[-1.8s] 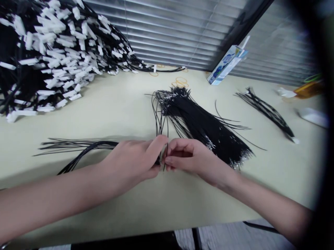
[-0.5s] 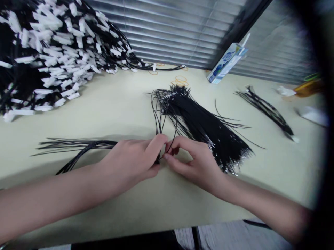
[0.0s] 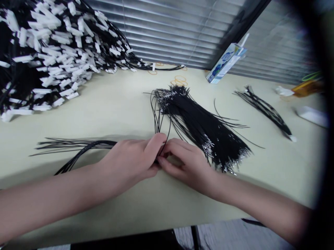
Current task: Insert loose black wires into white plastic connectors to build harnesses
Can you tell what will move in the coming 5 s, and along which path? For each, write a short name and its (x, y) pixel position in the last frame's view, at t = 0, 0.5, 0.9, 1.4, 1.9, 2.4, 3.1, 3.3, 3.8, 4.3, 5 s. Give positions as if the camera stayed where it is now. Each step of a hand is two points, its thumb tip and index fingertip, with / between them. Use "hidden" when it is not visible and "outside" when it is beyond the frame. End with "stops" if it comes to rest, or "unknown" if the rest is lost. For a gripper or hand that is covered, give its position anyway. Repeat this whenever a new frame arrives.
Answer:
single black wire: hidden (177, 129) (177, 128) (177, 128) (158, 135) (154, 128) (155, 127) (155, 126) (155, 127) (161, 127) (164, 126)
right hand: (160, 158)/(163, 161) (186, 139)/(187, 140) (194, 146)/(198, 150) (193, 147)/(196, 148) (170, 169)/(167, 149) (165, 156)/(171, 147) (163, 158)/(171, 157) (164, 159)/(169, 158) (162, 158)/(172, 155) (163, 159)/(167, 159) (161, 161)/(165, 162)

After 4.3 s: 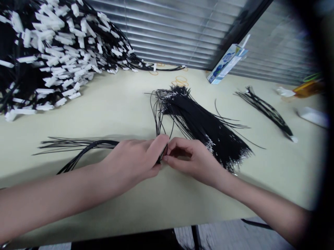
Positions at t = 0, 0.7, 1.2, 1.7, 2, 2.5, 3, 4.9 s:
black wire harness with white connectors: (108, 144) (108, 144) (104, 145) (106, 142) (127, 138) (147, 163) (110, 170) (124, 167)
left hand: (155, 160)/(160, 149) (153, 161)/(161, 148) (161, 155)/(173, 134) (151, 148)/(172, 140) (143, 135)/(151, 134) (164, 179)/(167, 172) (147, 189)/(141, 188) (121, 190)/(111, 224)
right hand: (165, 159)/(168, 159) (162, 161)/(166, 162) (177, 135)/(171, 138) (179, 149)/(181, 144) (197, 136)/(199, 132) (212, 220)/(218, 221) (168, 135)/(159, 122) unknown

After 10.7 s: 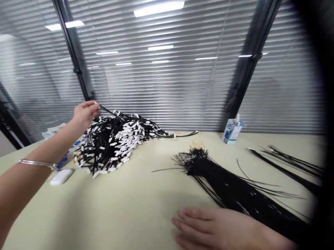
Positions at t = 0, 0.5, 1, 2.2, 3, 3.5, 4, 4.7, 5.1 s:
black wire harness with white connectors: (119, 116) (123, 79) (175, 199) (209, 191) (201, 201) (200, 199) (200, 198) (205, 196) (200, 195)
single black wire: (170, 169) (170, 169) (172, 166) (184, 183) (181, 179) (182, 181) (181, 180) (189, 178) (185, 182)
right hand: (198, 249)/(178, 239) (182, 206)/(170, 197) (166, 169)/(164, 170) (169, 197)/(157, 177) (171, 195)/(169, 199) (175, 199)/(173, 206) (173, 200)/(170, 206) (173, 204)/(172, 214) (185, 172)/(183, 175)

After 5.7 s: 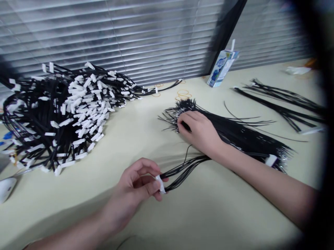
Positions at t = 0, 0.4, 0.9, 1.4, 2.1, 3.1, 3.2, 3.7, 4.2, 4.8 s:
single black wire: (190, 130) (204, 159) (202, 157) (200, 156) (201, 152) hidden hidden hidden hidden hidden
single black wire: hidden hidden hidden hidden hidden (193, 140) (189, 167) (203, 156) (201, 156) (199, 153)
left hand: (162, 181)/(158, 174) (160, 180)/(155, 168) (156, 176)/(150, 165) (156, 177)/(150, 166) (160, 179)/(155, 171) (160, 177)/(155, 167) (158, 176)/(153, 165) (155, 176)/(150, 163) (155, 176)/(150, 164) (157, 178)/(152, 168)
right hand: (182, 123)/(179, 125) (180, 171)/(168, 178) (183, 177)/(168, 184) (178, 172)/(168, 181) (172, 172)/(173, 184) (178, 143)/(173, 144) (172, 169)/(167, 174) (180, 169)/(183, 179) (174, 174)/(173, 178) (176, 176)/(175, 187)

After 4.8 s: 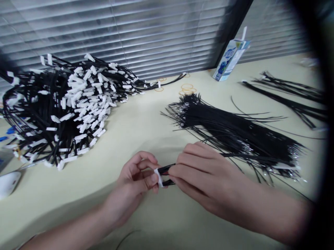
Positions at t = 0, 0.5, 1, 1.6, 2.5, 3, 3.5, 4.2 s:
black wire harness with white connectors: (222, 156) (211, 155) (214, 159) (223, 159) (221, 160) (225, 162) (218, 168) (219, 168)
single black wire: hidden hidden (200, 132) (207, 155) (206, 154) (207, 149) hidden hidden
single black wire: hidden hidden hidden (194, 139) (194, 139) (194, 139) (194, 139) (201, 141)
left hand: (161, 175)/(155, 165) (167, 180)/(163, 170) (166, 179)/(162, 170) (160, 174)/(155, 162) (159, 174)/(154, 162) (160, 174)/(154, 163) (166, 184)/(162, 172) (166, 181)/(162, 171)
right hand: (181, 174)/(179, 184) (184, 132)/(180, 131) (188, 124)/(183, 126) (173, 170)/(174, 174) (185, 166)/(176, 174) (179, 174)/(175, 178) (182, 135)/(185, 136) (188, 128)/(186, 131)

